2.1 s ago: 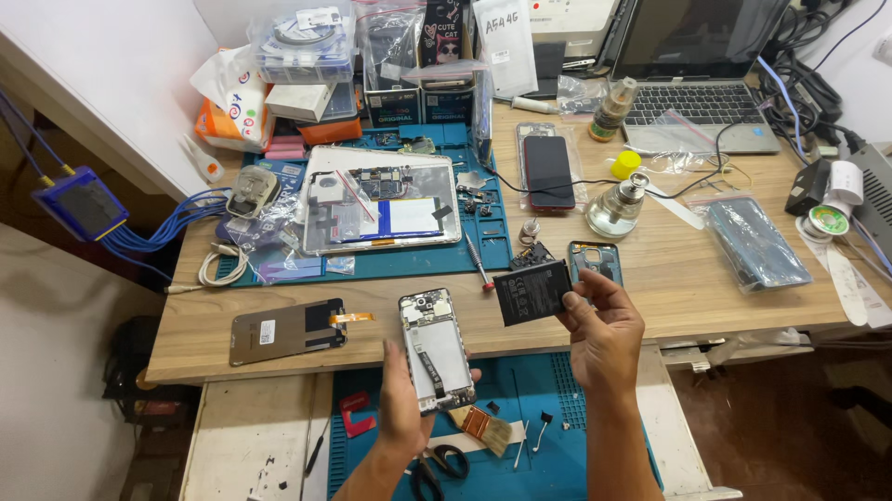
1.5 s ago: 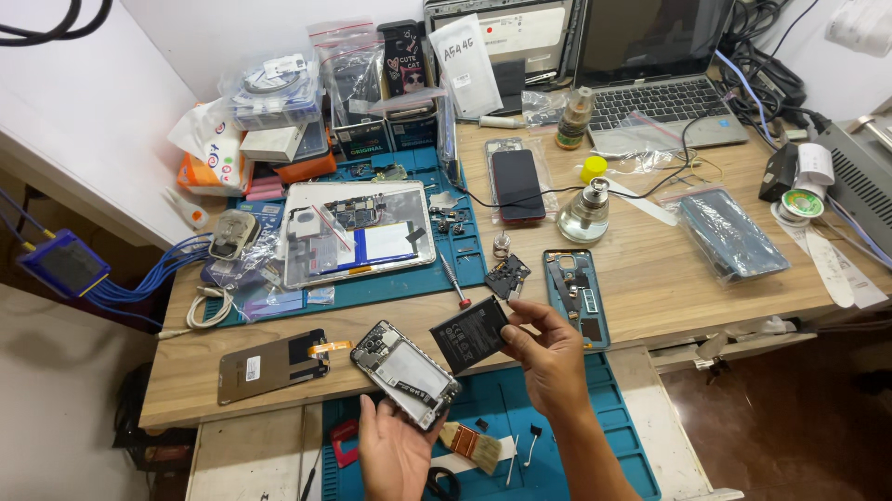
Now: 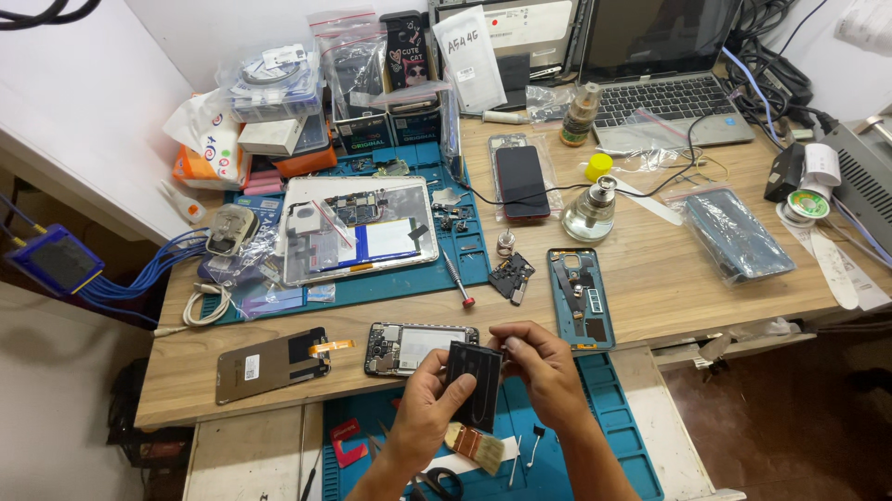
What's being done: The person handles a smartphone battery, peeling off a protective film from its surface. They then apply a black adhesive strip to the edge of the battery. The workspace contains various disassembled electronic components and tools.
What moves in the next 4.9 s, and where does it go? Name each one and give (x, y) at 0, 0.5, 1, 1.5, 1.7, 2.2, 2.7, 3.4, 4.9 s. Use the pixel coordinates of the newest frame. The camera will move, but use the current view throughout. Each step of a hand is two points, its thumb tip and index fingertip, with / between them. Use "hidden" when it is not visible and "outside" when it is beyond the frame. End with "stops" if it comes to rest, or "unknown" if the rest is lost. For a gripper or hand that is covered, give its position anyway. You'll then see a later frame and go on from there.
black smartphone battery: (471, 385) (456, 393) (451, 392) (454, 378) (456, 377) (437, 367) (437, 365) (440, 379) (434, 372)
left hand: (472, 377)/(474, 361) (458, 385)/(452, 378) (432, 375)/(437, 387) (439, 382)/(447, 367) (448, 387)/(448, 373) (439, 382)/(444, 371) (444, 382)/(449, 375) (432, 374)/(425, 353) (427, 371)/(414, 362)
right hand: (510, 340)/(491, 333) (488, 354)/(478, 345) (481, 357)/(470, 346) (479, 364)/(472, 346) (479, 365)/(471, 353) (475, 370)/(465, 343) (468, 376)/(460, 341) (474, 373)/(461, 345) (475, 365)/(471, 369)

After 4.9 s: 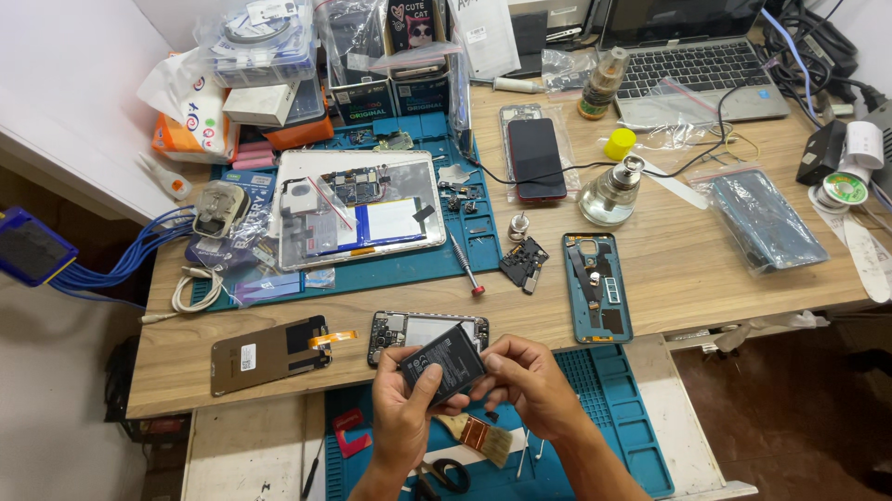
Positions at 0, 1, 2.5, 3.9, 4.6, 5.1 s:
left hand: (435, 366)/(420, 355) (436, 374)/(434, 347) (451, 382)/(437, 347) (449, 376)/(439, 347) (447, 375)/(439, 345) (455, 380)/(444, 347)

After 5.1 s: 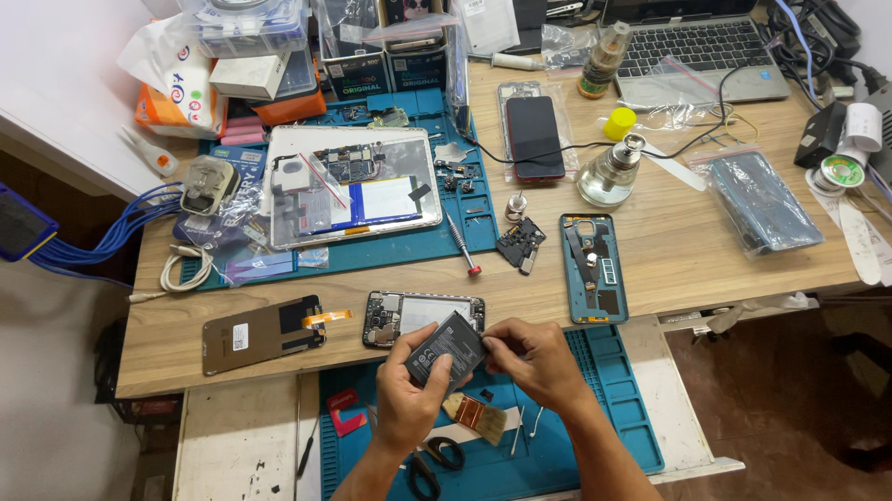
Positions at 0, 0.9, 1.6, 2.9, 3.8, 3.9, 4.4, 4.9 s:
black smartphone battery: (446, 354) (446, 354) (439, 343) (481, 385) (478, 379) (475, 377) stops
left hand: (451, 360)/(440, 327) (452, 362)/(439, 329) (438, 349)/(423, 340) (449, 372)/(453, 368) (445, 358)/(450, 359) (443, 356)/(447, 357) (439, 356)/(445, 360) (438, 356)/(442, 367)
right hand: (486, 343)/(481, 344) (483, 342)/(479, 341) (461, 364)/(465, 349) (475, 360)/(466, 352) (472, 358)/(465, 344) (467, 361)/(464, 347) (463, 363)/(462, 349) (462, 366)/(459, 350)

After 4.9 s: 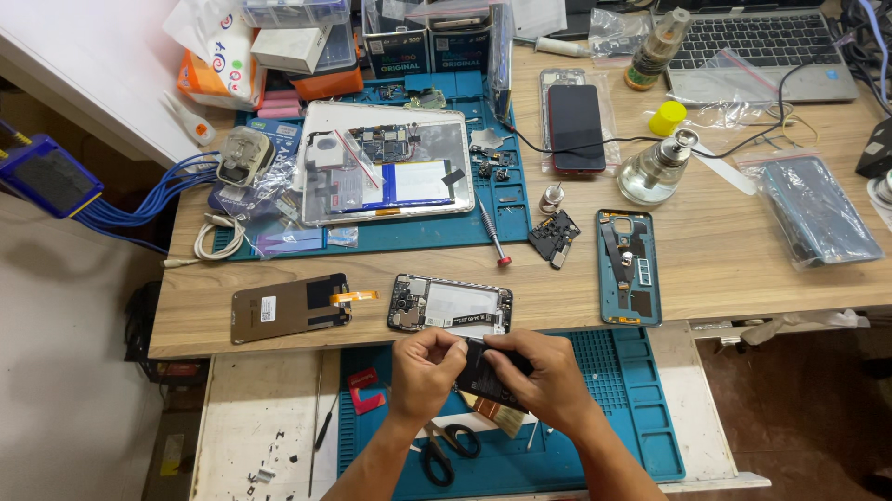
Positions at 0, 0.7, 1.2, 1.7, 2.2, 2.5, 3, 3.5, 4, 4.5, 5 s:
black smartphone battery: (496, 373) (501, 377) (502, 376) (493, 373) (493, 372) (495, 373) (502, 374) (486, 334) (440, 341) stops
left hand: (463, 344)/(467, 355) (462, 342)/(465, 356) (464, 348)/(468, 356) (463, 341)/(466, 353) (462, 344)/(463, 357) (460, 342)/(463, 356) (453, 335)/(474, 354) (464, 351)/(468, 333) (431, 302)/(447, 310) (423, 301)/(436, 303) (421, 303)/(434, 306)
right hand: (489, 355)/(486, 339) (497, 348)/(488, 343) (496, 349)/(487, 342) (486, 354)/(484, 340) (485, 354)/(483, 340) (488, 353)/(486, 338) (495, 353)/(490, 340) (504, 333)/(511, 286) (459, 337)/(472, 316) (421, 384)/(436, 388) (429, 383)/(430, 386)

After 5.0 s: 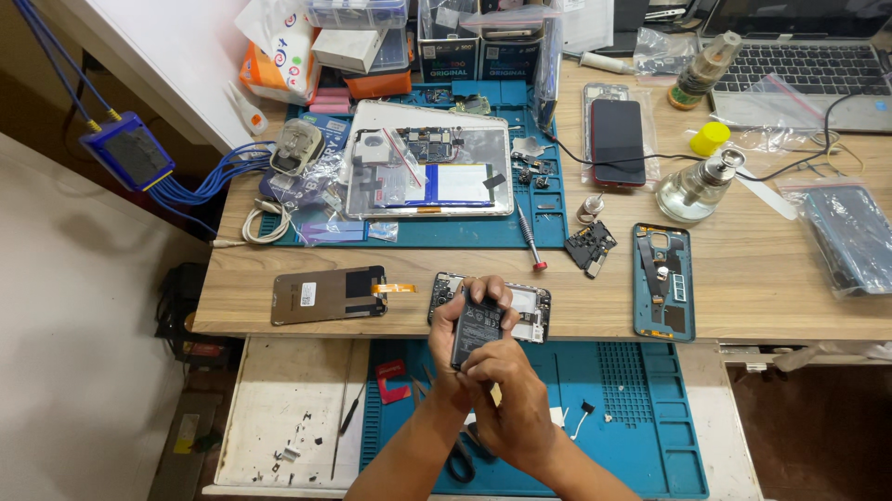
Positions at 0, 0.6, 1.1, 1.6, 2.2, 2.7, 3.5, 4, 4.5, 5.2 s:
black smartphone battery: (477, 333) (479, 337) (484, 339) (483, 342) (487, 344) (486, 343) (484, 346) stops
left hand: (465, 298)/(476, 303) (469, 302)/(481, 306) (477, 305)/(486, 309) (478, 304)/(483, 308) (484, 310)/(489, 315) (480, 308)/(485, 313) (479, 309)/(485, 316) (477, 311)/(484, 319) (474, 311)/(482, 318) (482, 316)/(488, 319)
right hand: (471, 375)/(474, 377) (473, 378)/(476, 380) (481, 377)/(479, 379) (486, 374)/(485, 367) (497, 369)/(506, 382) (476, 388)/(494, 393) (479, 386)/(484, 394) (481, 390)/(497, 395) (492, 377)/(485, 374) (501, 373)/(502, 386)

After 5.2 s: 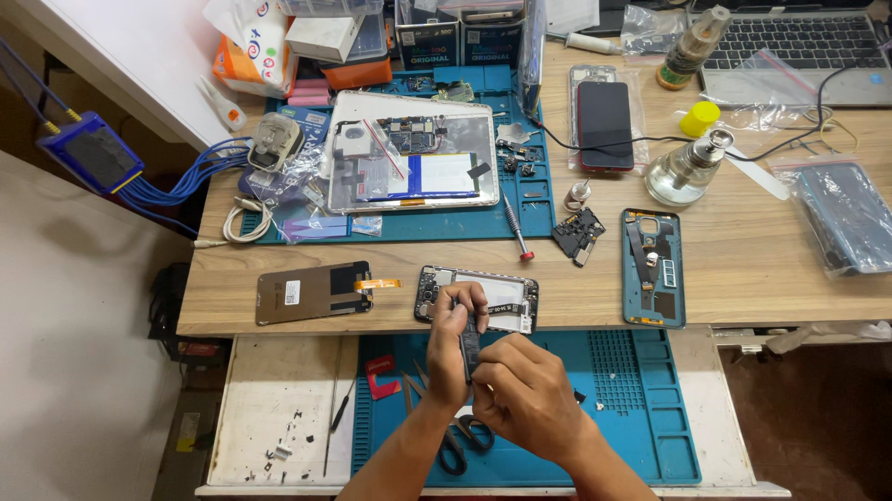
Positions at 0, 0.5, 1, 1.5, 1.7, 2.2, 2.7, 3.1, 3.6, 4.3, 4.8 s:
black smartphone battery: (470, 347) (475, 352) (473, 352) (466, 349) (466, 351) (465, 351) (457, 345) (461, 349) (427, 369) (488, 334) (487, 331)
left hand: (464, 311)/(470, 314) (475, 313)/(479, 317) (471, 316)/(475, 317) (459, 313)/(468, 315) (459, 314)/(468, 316) (457, 312)/(463, 315) (449, 309)/(457, 313) (455, 311)/(461, 313) (418, 408)/(408, 384) (501, 327)/(491, 293) (500, 325)/(489, 292)
right hand: (482, 369)/(483, 383) (486, 378)/(490, 388) (484, 384)/(493, 392) (478, 388)/(476, 377) (484, 386)/(473, 382) (478, 387)/(482, 390) (472, 382)/(462, 375) (478, 379)/(477, 382) (481, 377)/(487, 354) (525, 332)/(529, 314) (529, 319)/(528, 314)

